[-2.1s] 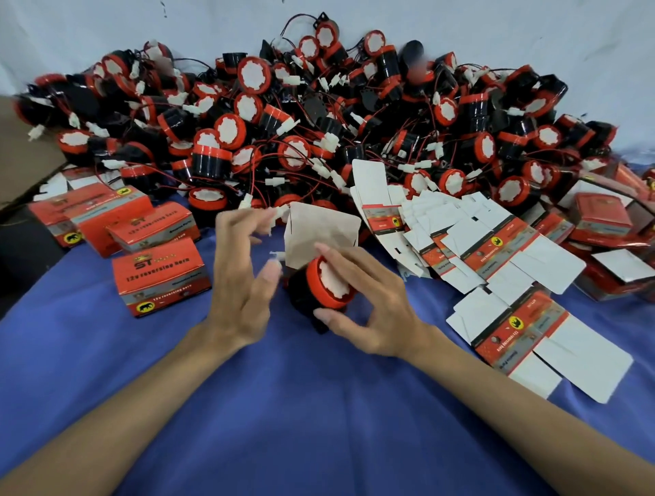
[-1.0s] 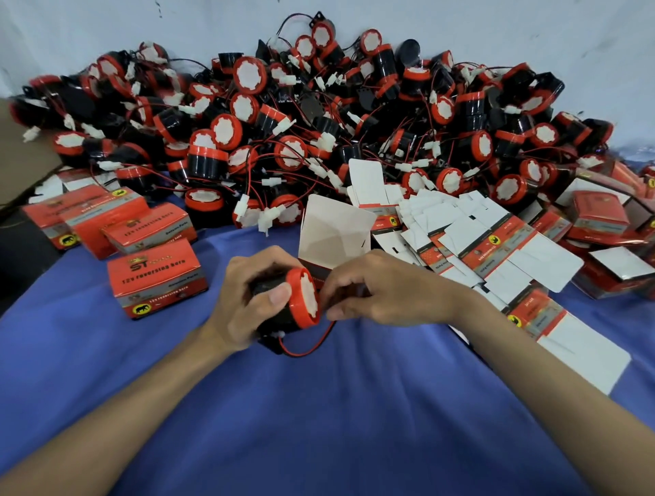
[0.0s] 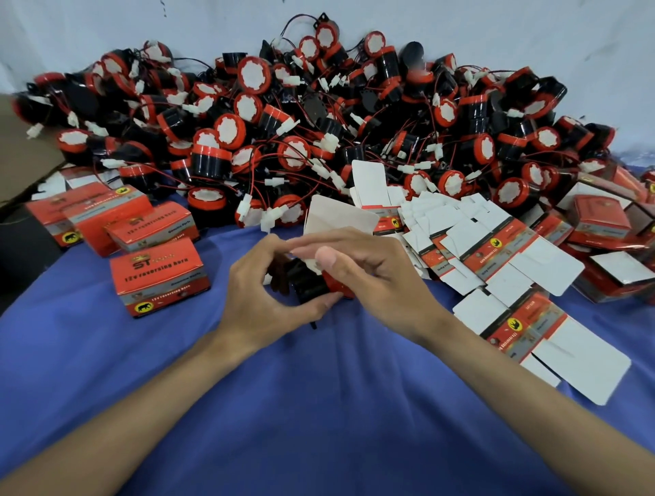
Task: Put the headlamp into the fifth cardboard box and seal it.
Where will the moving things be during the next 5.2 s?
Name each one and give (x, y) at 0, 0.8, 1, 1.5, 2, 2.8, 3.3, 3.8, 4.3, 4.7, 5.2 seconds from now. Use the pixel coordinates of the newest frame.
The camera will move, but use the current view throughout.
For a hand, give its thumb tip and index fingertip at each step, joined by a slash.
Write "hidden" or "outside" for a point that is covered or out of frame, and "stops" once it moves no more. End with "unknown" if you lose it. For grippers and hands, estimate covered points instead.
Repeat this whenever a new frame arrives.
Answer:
red and black round horn with wire: (312, 280) (313, 263) (332, 248) (339, 248) (332, 263) (324, 283) (318, 284) (324, 282) (330, 280) (327, 280) (320, 284)
red printed cardboard box: (336, 227) (336, 227) (336, 227) (343, 279) (322, 273) (321, 273) (317, 272) (320, 267) (325, 266) (323, 265) (319, 268)
left hand: (336, 285)/(303, 260) (341, 293)/(283, 221) (345, 302)/(299, 204) (335, 278)/(301, 202) (335, 309)/(303, 266) (340, 312)/(315, 258) (341, 307)/(326, 243) (330, 308)/(313, 251) (332, 311)/(324, 243) (327, 311)/(323, 243) (328, 310)/(321, 247)
right hand: (317, 252)/(295, 250) (315, 259)/(304, 227) (331, 241)/(322, 210) (342, 241)/(326, 210) (307, 274)/(312, 240) (319, 283)/(315, 261) (319, 282)/(307, 265) (320, 285)/(305, 275) (317, 284)/(311, 260) (321, 285)/(319, 260) (330, 285)/(305, 270)

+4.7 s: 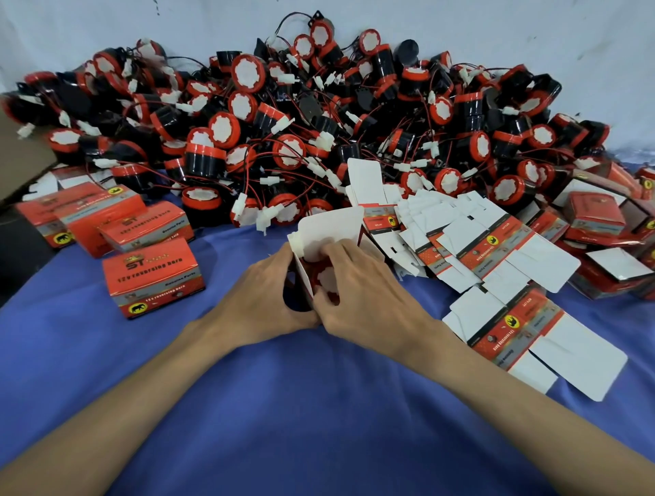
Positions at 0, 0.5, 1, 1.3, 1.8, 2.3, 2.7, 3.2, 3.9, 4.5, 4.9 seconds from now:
red printed cardboard box: (319, 264) (316, 267) (319, 267) (325, 267) (321, 277) (322, 275) (317, 268) (319, 266) (313, 263) stops
left hand: (324, 309)/(320, 241) (325, 308)/(318, 246) (326, 306)/(320, 250) (323, 306)/(321, 254) (335, 307)/(319, 258) (336, 307)/(317, 259) (327, 306)/(311, 257) (331, 304)/(316, 263) (326, 300)/(314, 258) stops
right hand: (318, 284)/(316, 258) (326, 284)/(302, 268) (314, 287)/(304, 232) (296, 288)/(293, 245) (317, 242)/(315, 244) (319, 249)/(316, 253) (309, 269)/(301, 270) (319, 279)/(313, 279) (311, 288)/(314, 291) (316, 278)/(316, 286) (312, 278)/(314, 284)

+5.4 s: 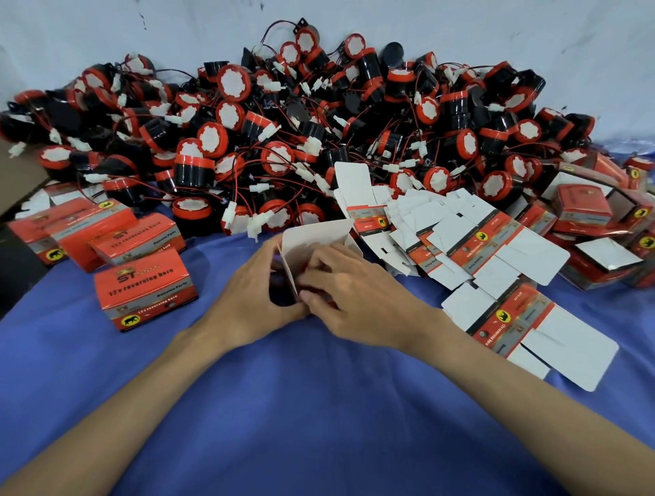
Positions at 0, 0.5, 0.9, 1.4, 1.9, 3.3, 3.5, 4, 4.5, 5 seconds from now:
red printed cardboard box: (305, 264) (320, 272) (308, 277) (306, 279) (304, 281) (308, 283) (305, 282) (304, 278) (299, 277) (299, 276)
left hand: (316, 302)/(304, 232) (311, 284)/(303, 221) (286, 245)/(295, 219) (305, 266)/(302, 213) (301, 264)/(291, 218) (305, 289)/(310, 250) (304, 286)/(306, 253) (297, 279)/(295, 256) (294, 276)/(294, 256) (299, 280)/(302, 250)
right hand: (301, 283)/(300, 288) (369, 234)/(352, 227) (352, 249)/(342, 233) (339, 254)/(333, 236) (332, 263)/(336, 238) (325, 273)/(323, 255) (319, 268)/(325, 252) (342, 251)/(348, 251) (322, 271)/(317, 258) (331, 270)/(311, 259)

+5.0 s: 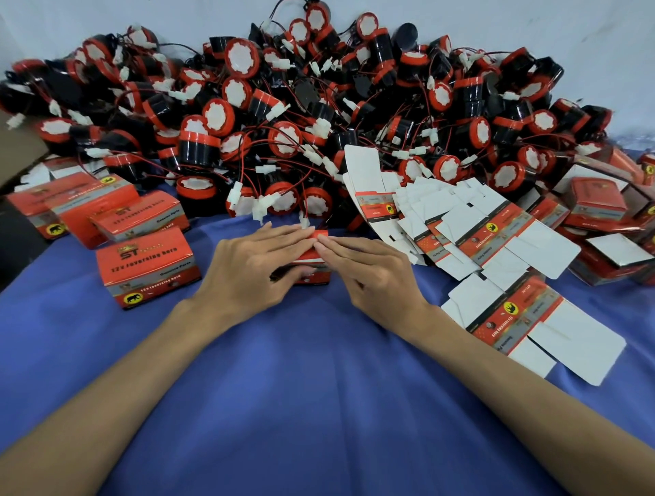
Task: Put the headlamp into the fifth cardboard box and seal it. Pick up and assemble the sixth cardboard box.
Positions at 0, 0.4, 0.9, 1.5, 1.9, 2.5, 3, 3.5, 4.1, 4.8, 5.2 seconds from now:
red printed cardboard box: (307, 259) (309, 260) (305, 259) (299, 255) (227, 235) (207, 231) stops
red printed cardboard box: (377, 205) (377, 205) (377, 205) (377, 205) (376, 206) (359, 195) (309, 234) (320, 233) (314, 276) (283, 291) (266, 292)
closed red cardboard box: (148, 266) (148, 266) (148, 266) (148, 266) (123, 270) stops
flat red and white carton blank: hidden hidden hidden hidden hidden hidden hidden hidden (369, 218) (398, 246) (398, 246)
left hand: (305, 264)/(309, 233) (310, 258)/(311, 235) (314, 265)/(316, 235) (306, 258)/(318, 240) (222, 237)/(238, 205) (315, 265)/(317, 262) (287, 229)/(284, 218) (305, 236)/(281, 208) (309, 251)/(293, 280) (237, 215)/(229, 265) (222, 214)/(226, 261)
right hand: (338, 255)/(318, 243) (343, 260)/(320, 241) (352, 260)/(329, 248) (358, 252)/(354, 238) (360, 258)/(373, 229) (384, 235)/(369, 210) (355, 238)/(366, 194) (376, 228)/(381, 197) (373, 230)/(370, 200) (316, 293)/(300, 255) (300, 342)/(286, 255)

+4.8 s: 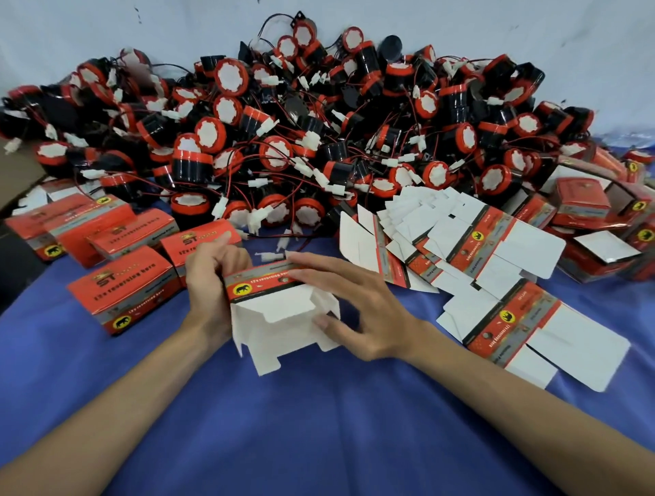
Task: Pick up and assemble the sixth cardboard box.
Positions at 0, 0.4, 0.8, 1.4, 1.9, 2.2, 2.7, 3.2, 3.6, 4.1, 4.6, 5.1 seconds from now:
red printed cardboard box: (276, 302) (260, 304) (296, 287) (303, 283) (295, 277) (304, 280) (302, 283) (294, 286) (294, 288) (290, 290) (287, 287) (295, 280)
left hand: (230, 230)/(223, 279) (215, 230)/(220, 275) (265, 238)/(267, 267) (299, 266)/(299, 237) (286, 258)/(295, 236) (303, 270)/(316, 251) (322, 287)/(320, 260) (307, 294)/(299, 257) (303, 281)/(302, 263) (284, 282)/(310, 255) (280, 286)/(307, 258) (304, 272)/(309, 246)
right hand: (310, 303)/(293, 266) (295, 352)/(279, 267) (320, 281)/(316, 250) (328, 266)/(313, 241) (323, 267)/(316, 219) (316, 276)/(316, 240) (320, 274)/(318, 251) (313, 277)/(298, 261) (320, 278)/(295, 245) (323, 275)/(299, 266) (301, 296)/(297, 259) (314, 274)/(308, 241)

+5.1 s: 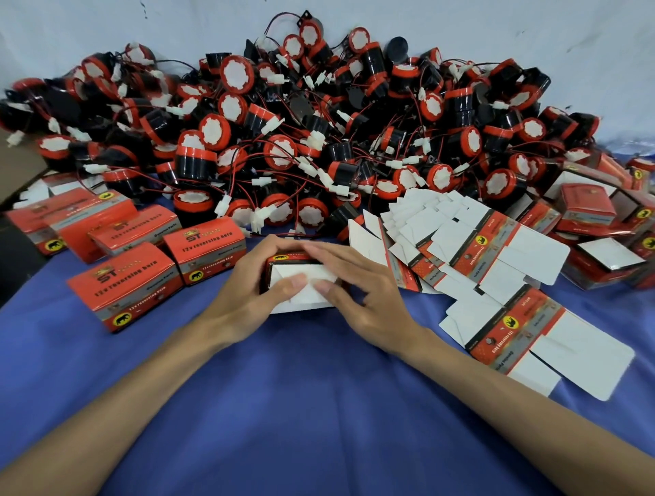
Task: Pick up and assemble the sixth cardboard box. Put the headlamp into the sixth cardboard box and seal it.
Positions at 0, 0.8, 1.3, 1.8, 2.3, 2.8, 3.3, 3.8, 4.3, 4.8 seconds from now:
red printed cardboard box: (299, 281) (300, 287) (306, 285) (306, 279) (307, 282) (306, 273) (298, 269) (299, 257) (291, 273) (293, 255)
red and black round horn with wire: hidden hidden hidden hidden hidden (345, 213) (345, 213) (337, 213) (353, 250) (362, 263)
left hand: (307, 273)/(313, 247) (308, 278)/(307, 257) (309, 271)/(309, 257) (307, 269)/(299, 237) (324, 308)/(308, 244) (310, 308)/(289, 223) (309, 320)/(300, 246) (299, 276)/(277, 275) (307, 275)/(296, 233) (300, 263)/(296, 229)
right hand: (317, 275)/(312, 242) (314, 280)/(314, 253) (320, 271)/(319, 253) (315, 272)/(319, 247) (334, 259)/(322, 243) (304, 306)/(299, 251) (304, 313)/(282, 282) (323, 231)/(349, 212) (320, 261)/(364, 216) (358, 268)/(356, 236)

